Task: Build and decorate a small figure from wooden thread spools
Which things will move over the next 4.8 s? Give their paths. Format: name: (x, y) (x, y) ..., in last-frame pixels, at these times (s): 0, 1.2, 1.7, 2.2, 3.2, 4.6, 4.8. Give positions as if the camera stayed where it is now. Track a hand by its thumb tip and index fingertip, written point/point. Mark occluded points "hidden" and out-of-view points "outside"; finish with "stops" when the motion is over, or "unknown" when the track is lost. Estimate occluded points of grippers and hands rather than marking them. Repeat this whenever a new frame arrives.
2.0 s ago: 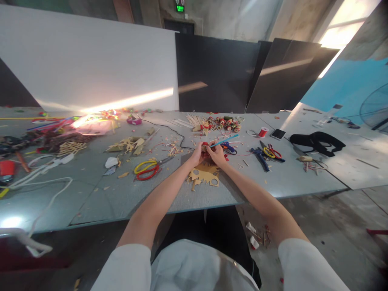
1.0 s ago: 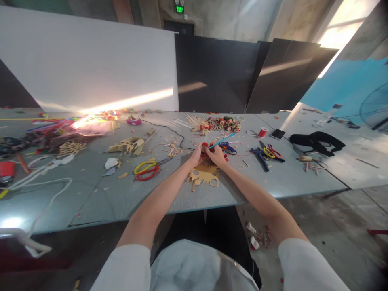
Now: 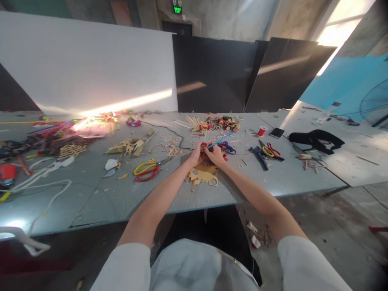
right hand: (205, 148)/(207, 148) (205, 147)/(207, 148) (206, 145)/(207, 147) stops

